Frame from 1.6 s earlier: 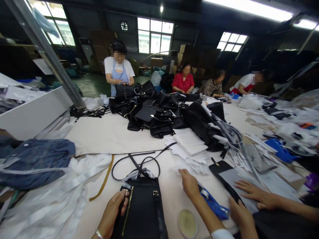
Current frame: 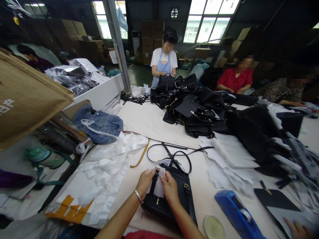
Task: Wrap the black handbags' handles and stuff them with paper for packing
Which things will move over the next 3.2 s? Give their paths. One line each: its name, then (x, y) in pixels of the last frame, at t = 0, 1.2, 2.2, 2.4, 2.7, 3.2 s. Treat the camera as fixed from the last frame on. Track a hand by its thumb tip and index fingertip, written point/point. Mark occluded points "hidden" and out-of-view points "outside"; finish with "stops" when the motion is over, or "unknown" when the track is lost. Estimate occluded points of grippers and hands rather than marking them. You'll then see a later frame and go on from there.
white wrapping paper sheet: (158, 184) (155, 180) (160, 175) (163, 173) (165, 174) (165, 183)
left hand: (156, 170)/(159, 169) (158, 169)/(160, 172) (159, 177)/(160, 173) (161, 178)/(163, 177) (164, 178)/(167, 177) (168, 180)/(165, 174)
right hand: (161, 175)/(160, 172) (160, 174)/(159, 170) (164, 172)/(165, 175) (165, 172)/(166, 175) (167, 171)/(167, 176) (169, 176)/(168, 176)

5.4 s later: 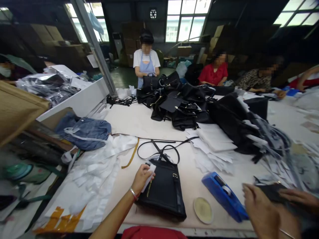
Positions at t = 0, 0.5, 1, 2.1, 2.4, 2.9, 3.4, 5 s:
black handbag with gold zipper: (162, 189) (156, 191) (155, 187) (158, 188) (160, 190) (164, 188) (164, 189) (159, 190)
left hand: (153, 171)/(150, 169) (150, 170)/(146, 169) (145, 168)/(146, 168) (140, 172)/(147, 171) (145, 174)/(147, 173) (151, 176)/(150, 175) (156, 180)/(152, 178) (149, 176)/(149, 175)
right hand: (243, 187)/(240, 184) (154, 168)/(150, 169) (150, 166)/(149, 168) (146, 176)/(147, 172) (144, 180)/(146, 169) (151, 192)/(155, 174) (285, 215)/(284, 212) (258, 209)/(253, 206)

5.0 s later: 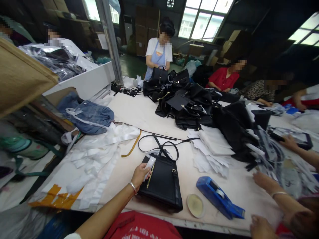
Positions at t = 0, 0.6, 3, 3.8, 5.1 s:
black handbag with gold zipper: (160, 182) (159, 181) hidden (168, 182) (167, 185)
white wrapping paper sheet: hidden hidden (190, 165) (184, 179) (183, 178)
left hand: (152, 168)/(151, 168) (150, 174)/(152, 168) unknown
right hand: (248, 208)/(244, 205) (152, 170)/(150, 168) (198, 169)/(194, 168) (192, 173)/(187, 167) (187, 178)/(188, 182)

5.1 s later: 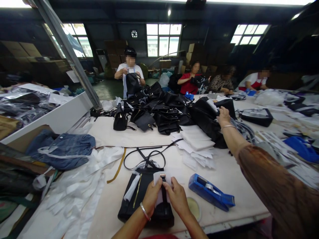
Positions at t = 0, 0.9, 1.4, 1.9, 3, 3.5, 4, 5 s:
black handbag with gold zipper: (147, 197) (145, 200) (145, 196) (147, 182) (152, 198) (155, 202) (156, 203) (152, 199)
white wrapping paper sheet: (161, 184) (167, 188) (172, 186) (172, 184) (176, 191) (178, 191) (177, 192) (175, 191)
left hand: (161, 179)/(165, 176) (168, 177)/(172, 182) (172, 176)/(177, 178) unknown
right hand: (166, 182)/(168, 187) (171, 178)/(168, 179) (174, 175)/(172, 178) (176, 174)/(177, 178) (180, 183)/(180, 183) (243, 201)/(240, 197) (237, 204)/(237, 205) (223, 209)/(227, 214)

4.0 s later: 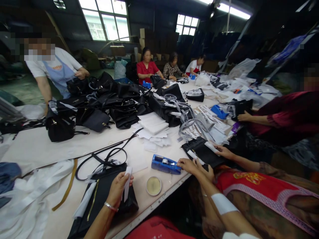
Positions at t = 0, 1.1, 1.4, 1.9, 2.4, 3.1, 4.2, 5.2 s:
black handbag with gold zipper: (103, 204) (98, 202) (97, 202) (97, 201) (96, 201) (94, 199) (96, 197) (94, 200)
white wrapping paper sheet: (128, 181) (126, 181) (125, 181) (127, 184) (128, 188) (122, 181) stops
left hand: (130, 175)/(131, 175) (128, 173)/(129, 176) (127, 173)/(128, 176) (126, 174)/(128, 176) (128, 174)/(128, 175) (123, 173)/(125, 175) (119, 178)/(127, 175) (122, 179)/(127, 173)
right hand: (180, 166)/(181, 166) (171, 174)/(173, 177) (172, 181)/(174, 183) (176, 186)/(177, 189) (141, 176)/(140, 176) (130, 169)/(131, 166) (127, 181)/(128, 177) (123, 182)/(125, 177)

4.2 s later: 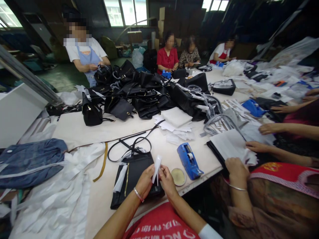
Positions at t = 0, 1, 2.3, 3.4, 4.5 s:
black handbag with gold zipper: (136, 179) (135, 182) (140, 184) (136, 183) (131, 179)
left hand: (157, 166)/(161, 164) (159, 168)/(160, 162) (161, 169)/(160, 172) (160, 169)/(160, 172) (151, 164)/(155, 168)
right hand: (161, 169)/(160, 166) (157, 170)/(157, 166) (201, 170)/(202, 175) (170, 171)/(166, 171) (156, 168)/(153, 160)

